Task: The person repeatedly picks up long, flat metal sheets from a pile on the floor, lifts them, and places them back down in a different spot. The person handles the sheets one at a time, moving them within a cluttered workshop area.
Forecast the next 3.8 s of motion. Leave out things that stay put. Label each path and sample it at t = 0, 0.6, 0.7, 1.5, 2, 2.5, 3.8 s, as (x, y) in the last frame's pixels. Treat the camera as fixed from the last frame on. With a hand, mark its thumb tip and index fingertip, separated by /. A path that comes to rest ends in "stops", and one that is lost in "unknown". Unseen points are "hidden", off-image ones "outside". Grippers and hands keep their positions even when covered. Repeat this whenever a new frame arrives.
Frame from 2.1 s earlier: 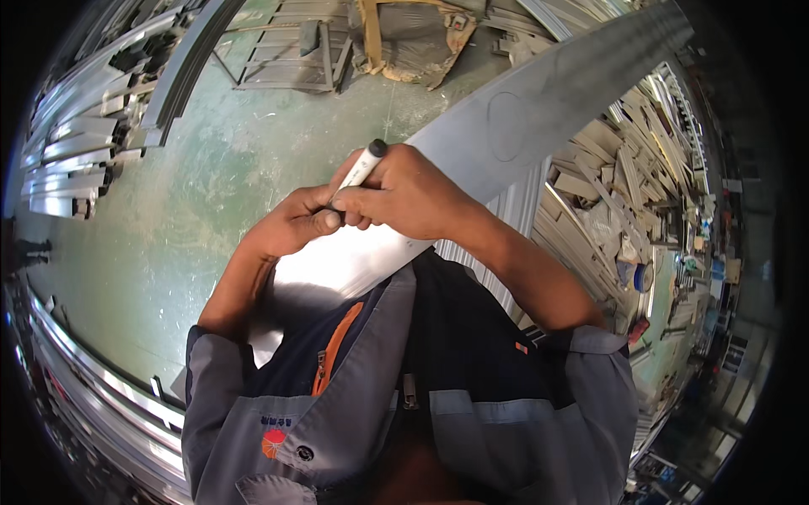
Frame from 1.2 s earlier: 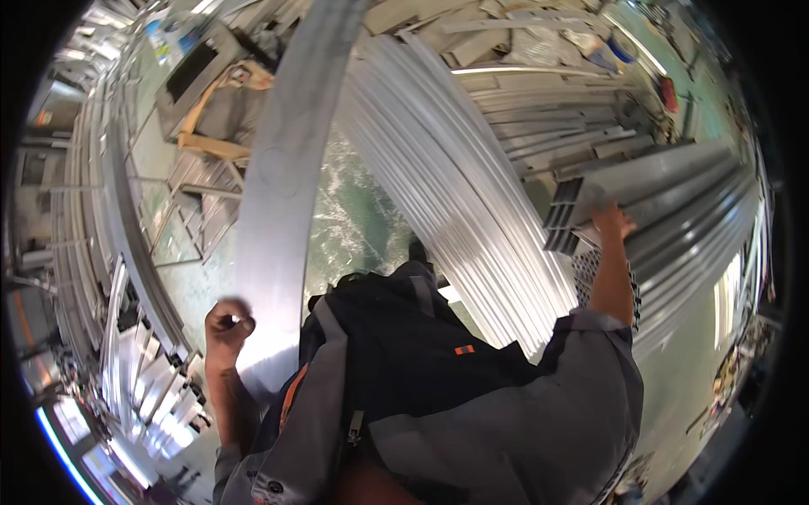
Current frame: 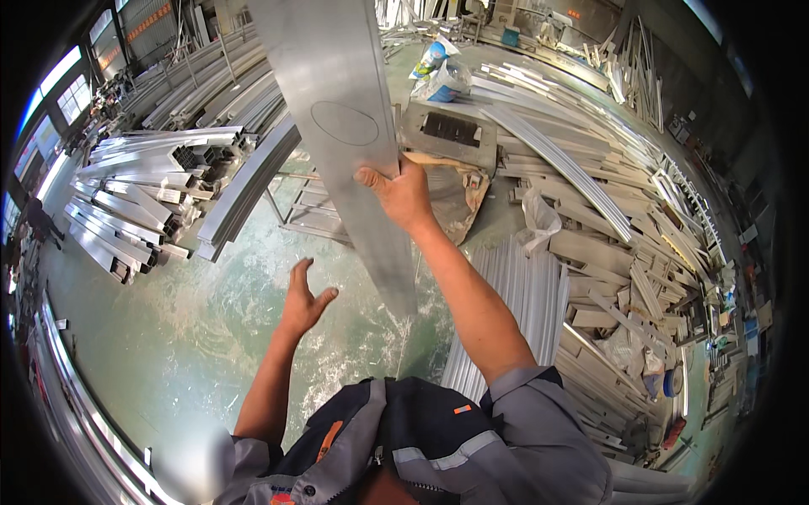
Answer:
long flat metal sheet with drawn circle: (348, 139) (418, 216) (420, 221) (445, 194) (435, 212) (405, 301) (443, 193)
left hand: (336, 293)/(308, 259) (339, 366)/(321, 359) (354, 363)/(342, 356) (437, 228)/(423, 237) (399, 325)/(391, 325) (341, 470)/(339, 469) (421, 250)/(408, 269)
right hand: (357, 174)/(368, 161) (405, 231)/(405, 241) (410, 238)/(410, 249) (454, 156)/(458, 170) (428, 225)/(436, 241) (384, 358)/(392, 376) (449, 183)/(451, 195)

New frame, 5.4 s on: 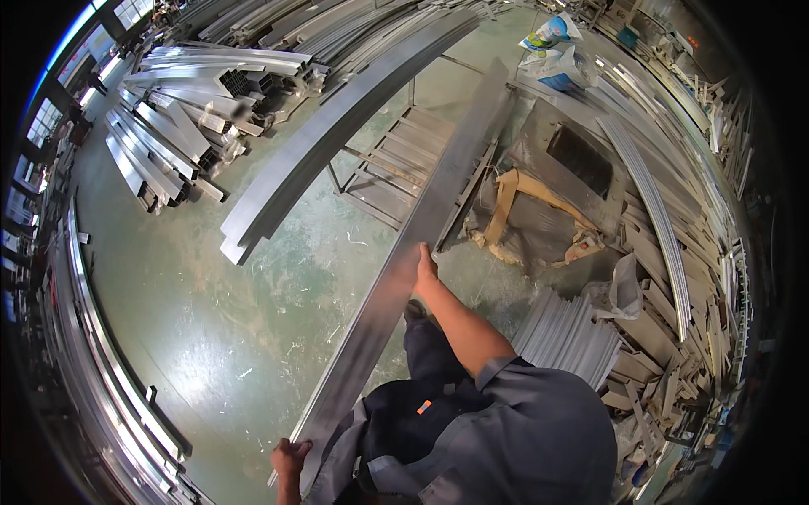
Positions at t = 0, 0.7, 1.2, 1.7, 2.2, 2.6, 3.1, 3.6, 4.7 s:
long flat metal sheet with drawn circle: (407, 259) (396, 204) (368, 177) stops
long flat metal sheet: (335, 111) (335, 111) (354, 147) (378, 175) (429, 202) (512, 226) (535, 222) (505, 278) (501, 276)
left hand: (310, 451)/(292, 453) (318, 288)/(302, 297) (275, 238)/(254, 211) (295, 269)/(270, 231) (357, 333)/(322, 310) (472, 325)/(449, 320) (522, 278)/(501, 287) (431, 394)/(414, 393) (421, 438)/(418, 414)
right hand: (424, 247)/(412, 256) (435, 259)/(439, 263) (459, 288)/(465, 291) (373, 145)/(375, 162) (439, 175)/(441, 199) (534, 210)/(530, 222) (562, 197)/(560, 212) (493, 312)/(495, 322) (476, 346)/(467, 349)

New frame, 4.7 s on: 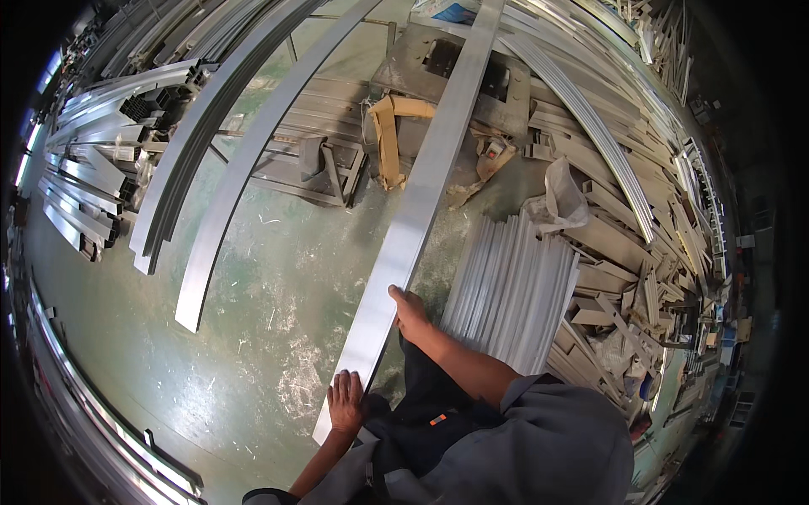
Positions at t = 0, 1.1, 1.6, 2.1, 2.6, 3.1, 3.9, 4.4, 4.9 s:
long flat metal sheet: (417, 212) (429, 200) (400, 312) (378, 325) (366, 239) (220, 430) (407, 250) (438, 156) (437, 230)
left hand: (364, 404)/(351, 380) (374, 330)/(360, 338) (329, 477)/(317, 470) (304, 493)/(290, 493) (317, 396)/(289, 375) unknown
right hand: (389, 291)/(385, 298) (421, 237)/(421, 242) (364, 415)/(366, 411) (400, 289)/(386, 291) (384, 281)/(345, 235) (280, 424)/(301, 379) (405, 250)/(399, 227) (437, 136)/(448, 116) (448, 180)/(457, 160)

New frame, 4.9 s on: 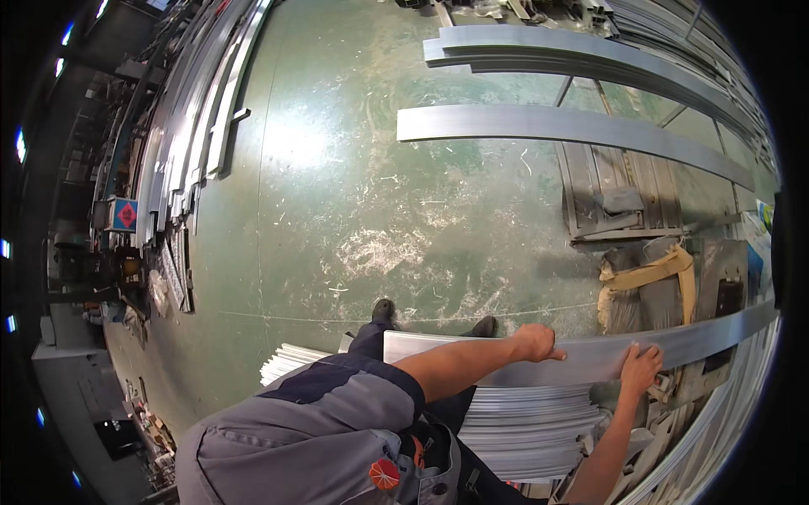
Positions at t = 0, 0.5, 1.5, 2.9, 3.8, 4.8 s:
long flat metal sheet: (594, 357) (455, 359) (624, 343) (484, 335) (571, 191) (594, 126)
long flat metal sheet: (594, 48) (594, 48) (594, 48) (594, 48) (594, 48) (599, 72)
left hand: (564, 357)/(539, 348) (402, 350)/(389, 341) (530, 347)/(513, 319) (294, 306)/(303, 292) (385, 220)/(373, 209) (464, 81)/(464, 45)
right hand: (637, 346)/(655, 346) (490, 366)/(522, 358) (635, 344)/(624, 341) (394, 328)/(401, 325) (576, 193)/(572, 191) (531, 316)/(533, 330)

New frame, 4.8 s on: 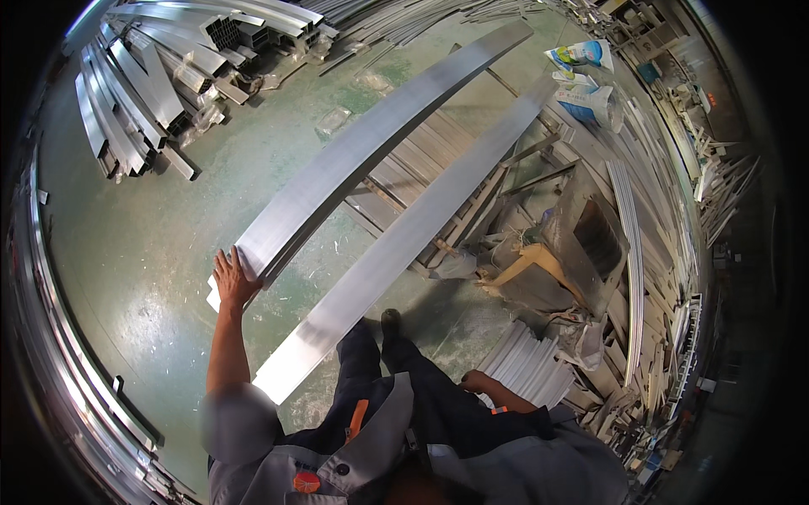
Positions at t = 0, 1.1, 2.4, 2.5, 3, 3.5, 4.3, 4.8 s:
long flat metal sheet: (360, 141) (491, 278) (515, 339) (500, 357) (446, 428) (484, 397) (533, 278) (504, 342)
left hand: (262, 283)/(233, 246) (404, 431)/(368, 416) (430, 430)/(408, 430) (404, 446)/(384, 446) outside/(308, 504) (344, 494)/(339, 486) (513, 339)/(488, 341) (417, 429)/(400, 425)
right hand: (454, 386)/(463, 388) (492, 281)/(483, 285) (518, 344)/(511, 348) (493, 367)/(489, 370) (387, 466)/(388, 460) (418, 449)/(410, 445) (565, 282)/(552, 287) (475, 382)/(469, 379)

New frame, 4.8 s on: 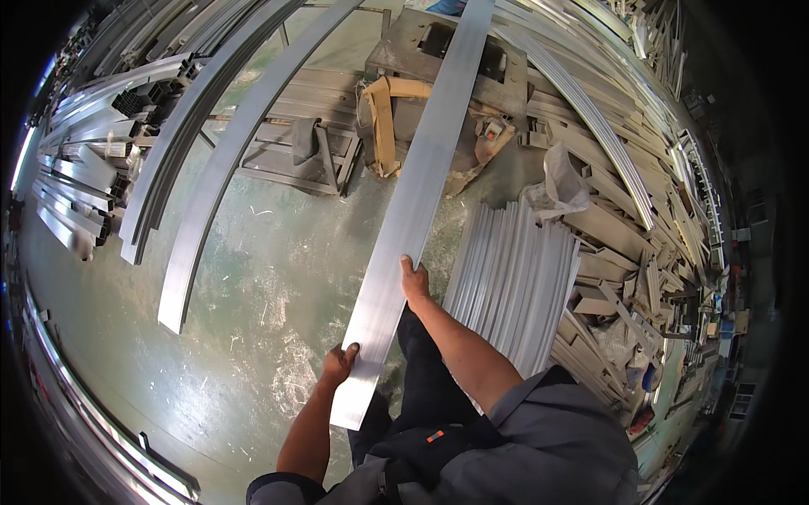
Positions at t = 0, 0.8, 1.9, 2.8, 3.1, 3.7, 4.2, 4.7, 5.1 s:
long flat metal sheet: (417, 196) (372, 321) (250, 442) (421, 169) (447, 125) (429, 166) (393, 280) (404, 279) (430, 168)
left hand: (358, 345)/(349, 353) (307, 501)/(296, 499) unknown
right hand: (403, 256)/(405, 262) (385, 315)/(374, 317) (251, 458)/(259, 410) (403, 172)/(404, 143) (434, 93)/(447, 74) (408, 150)/(426, 123) (343, 348)/(362, 314) (362, 359)/(370, 356) (427, 179)/(426, 188)

